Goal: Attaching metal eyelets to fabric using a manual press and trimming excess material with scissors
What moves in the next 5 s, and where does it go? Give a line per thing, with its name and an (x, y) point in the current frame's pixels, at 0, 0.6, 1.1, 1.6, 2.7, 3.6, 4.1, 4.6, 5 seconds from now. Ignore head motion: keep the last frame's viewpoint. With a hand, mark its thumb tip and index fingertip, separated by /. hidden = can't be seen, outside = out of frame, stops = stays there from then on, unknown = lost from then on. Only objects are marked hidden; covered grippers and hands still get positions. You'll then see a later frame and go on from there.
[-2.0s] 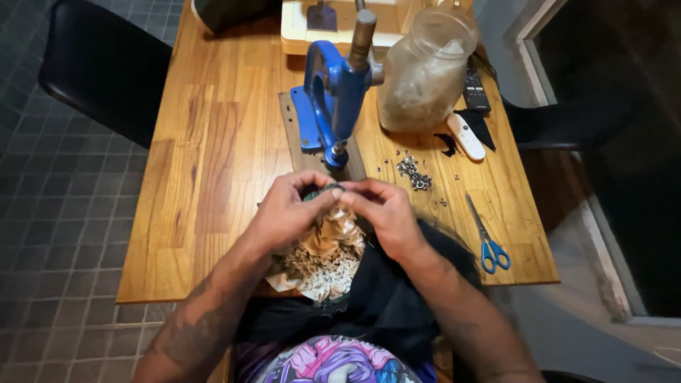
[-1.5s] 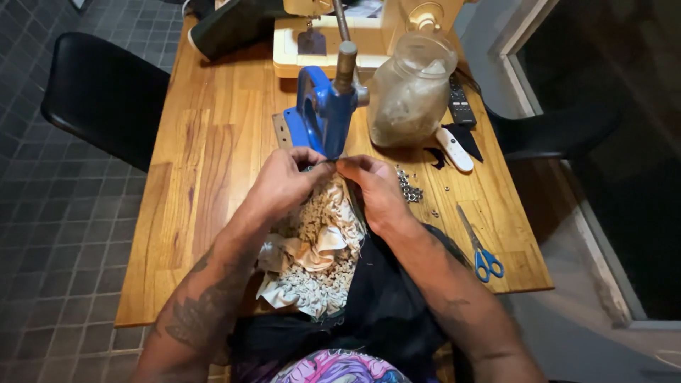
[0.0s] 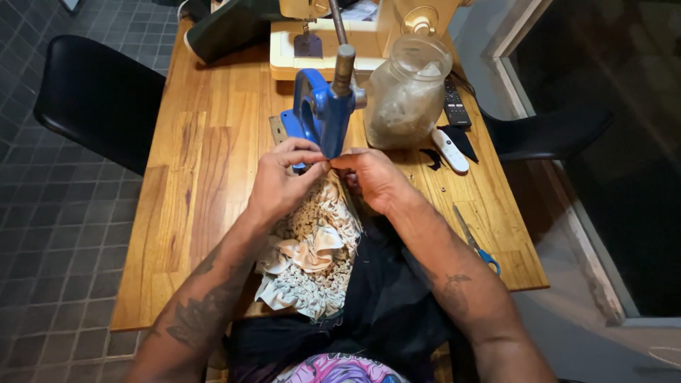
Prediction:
metal press lever with blue grip: (336, 19) (336, 19) (339, 25) (364, 40) (384, 116) (397, 121) (415, 73) outside (332, 11)
right hand: (328, 159)/(338, 161) (368, 34)/(368, 35) outside outside/(451, 19) (558, 153)/(472, 204) (554, 152)/(472, 204) outside/(468, 24) (340, 5)/outside (366, 128)/(365, 106)

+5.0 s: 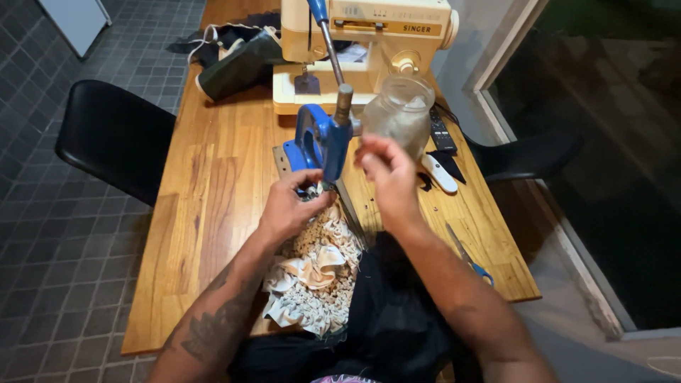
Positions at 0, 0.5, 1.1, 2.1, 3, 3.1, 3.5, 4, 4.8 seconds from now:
ruffled green, cream and black fabric garment: (334, 283) (333, 285) (335, 287) (342, 307) (343, 311) (343, 311) (343, 308) (341, 310) (339, 301)
left hand: (337, 198)/(328, 177) (332, 201)/(325, 185) (324, 198)/(323, 189) (339, 262)/(333, 243) (338, 263)/(337, 248) (337, 262)/(337, 246) (332, 257)/(333, 240) (334, 263)/(338, 246) (335, 271)/(332, 267)
right hand: (365, 153)/(363, 135) (330, 204)/(338, 183) (335, 215)/(339, 187) (336, 259)/(339, 252) (344, 259)/(344, 256) (344, 258)/(344, 256) (339, 262)/(341, 251) (343, 257)/(345, 252) (352, 254)/(356, 258)

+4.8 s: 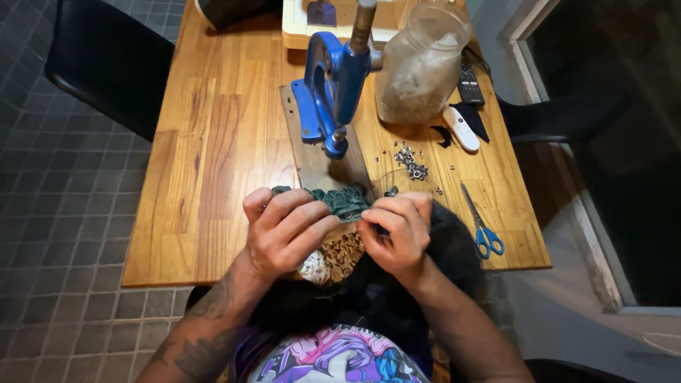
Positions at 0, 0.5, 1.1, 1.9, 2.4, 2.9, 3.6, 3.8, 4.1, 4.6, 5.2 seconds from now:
ruffled green, cream and black fabric garment: (343, 257) (342, 255) (347, 250) (347, 239) (344, 240) (343, 239) (345, 237) (344, 238) (342, 238) (333, 240) (328, 249)
left hand: (340, 226)/(337, 222) (339, 219)/(334, 217) (346, 223)/(340, 211) (310, 200)/(316, 191) (309, 202)/(319, 199) (333, 216)/(330, 214) (336, 212)/(336, 210) (334, 216)/(336, 216) (334, 219)/(337, 218) (319, 225)/(331, 217) (303, 238)/(323, 231)
right hand: (360, 209)/(364, 214) (357, 209)/(362, 212) (364, 217)/(362, 224) (385, 190)/(391, 192) (367, 198)/(375, 192) (369, 200)/(374, 204) (368, 203)/(367, 202) (363, 210)/(368, 201) (344, 223)/(360, 203) (346, 217)/(348, 220) (337, 238)/(358, 228)

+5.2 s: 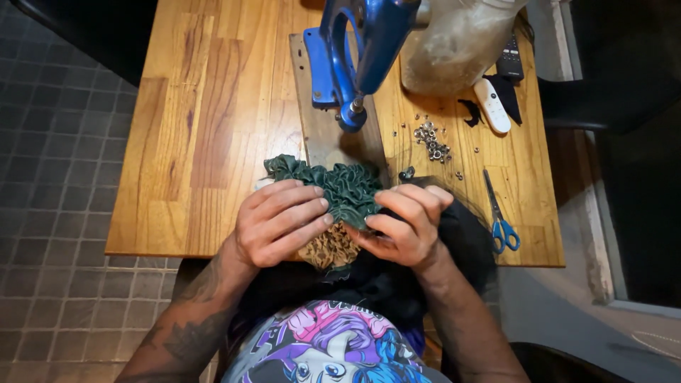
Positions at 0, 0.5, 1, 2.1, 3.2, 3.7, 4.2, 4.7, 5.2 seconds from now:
ruffled green, cream and black fabric garment: (338, 243) (344, 239) (338, 245) (347, 233) (351, 240) (355, 230) (352, 228) (359, 229) (342, 227)
left hand: (312, 230)/(335, 222) (312, 240)/(335, 220) (320, 233)/(341, 223) (333, 203)/(343, 170) (344, 215)/(347, 212) (326, 237)/(336, 233) (311, 248)/(320, 233) (318, 244)/(324, 232) (309, 237)/(319, 227)
right hand: (348, 228)/(375, 220) (375, 208)/(374, 216) (348, 225)/(362, 220) (358, 203)/(360, 203) (359, 216)/(359, 204) (402, 134)/(403, 129) (417, 124)/(416, 121) (402, 132)/(402, 127) (388, 141)/(391, 130)

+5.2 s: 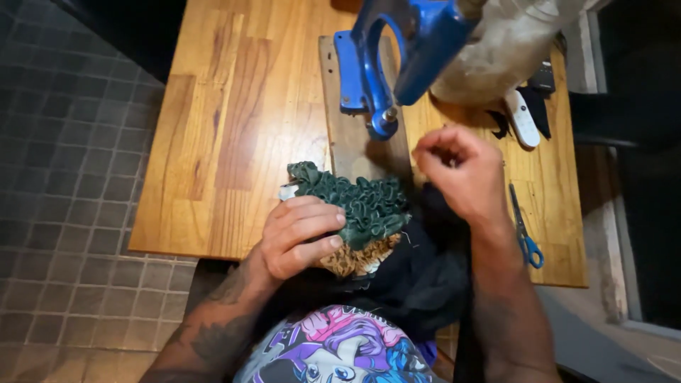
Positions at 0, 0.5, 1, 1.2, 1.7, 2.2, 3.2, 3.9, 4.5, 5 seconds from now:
ruffled green, cream and black fabric garment: (370, 243) (356, 258) (355, 259) (353, 259) (355, 249) (359, 245) (369, 249) (390, 242) (386, 241) (384, 242)
blue-handled scissors: (522, 232) (522, 232) (522, 232) (522, 232) (522, 232) (522, 232) (522, 232) (522, 232) (524, 250) (543, 263)
small metal eyelet: (419, 152) (354, 241) (355, 245) (357, 243) (350, 223) (359, 217) hidden hidden hidden hidden
left hand: (336, 251)/(347, 241) (336, 251)/(352, 247) (337, 254)/(355, 247) (337, 252)/(355, 242) (351, 227)/(351, 218) (361, 217)/(360, 210) (373, 219)/(364, 225) (366, 198)/(363, 204) (368, 196)/(371, 198) (369, 199)/(372, 200)
right hand: (416, 152)/(420, 142) (350, 239)/(356, 239) (352, 245)/(357, 247) (355, 248)/(358, 244) (352, 232)/(355, 217) (365, 213)/(363, 211) (377, 208)/(384, 203) (527, 234)/(533, 229) (524, 281)/(535, 250) (546, 285)/(555, 259)

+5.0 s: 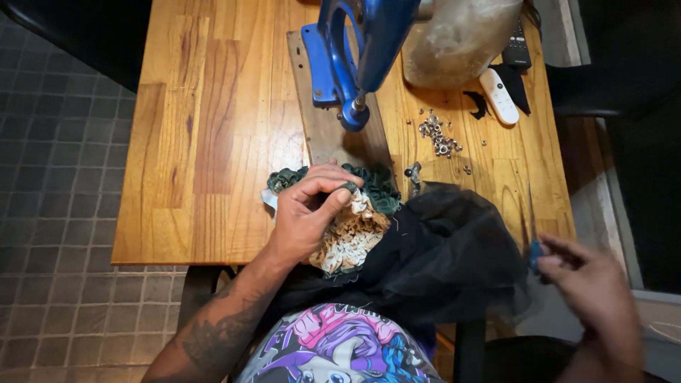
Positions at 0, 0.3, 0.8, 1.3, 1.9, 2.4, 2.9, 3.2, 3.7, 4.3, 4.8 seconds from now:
blue-handled scissors: (534, 240) (612, 203) (563, 230) (395, 258) (397, 260) (400, 264) (373, 265) (364, 256) (379, 280) (381, 266) (388, 268)
left hand: (348, 192)/(351, 193) (352, 193)/(355, 195) (355, 193)/(358, 192) (357, 195)/(362, 192) (358, 197)/(364, 193) (362, 201)/(368, 198) (357, 197)/(363, 197) (356, 198)/(363, 196) (354, 193)/(362, 194) (354, 193)/(361, 194) (358, 197)/(362, 196)
right hand: (540, 262)/(546, 236) (578, 230)/(610, 204) (569, 254)/(575, 222) (415, 290)/(375, 270) (417, 293)/(379, 275) (416, 292)/(383, 277) (375, 301)/(361, 271) (364, 284)/(363, 255) (387, 324)/(369, 286) (390, 297)/(366, 270) (399, 296)/(373, 275)

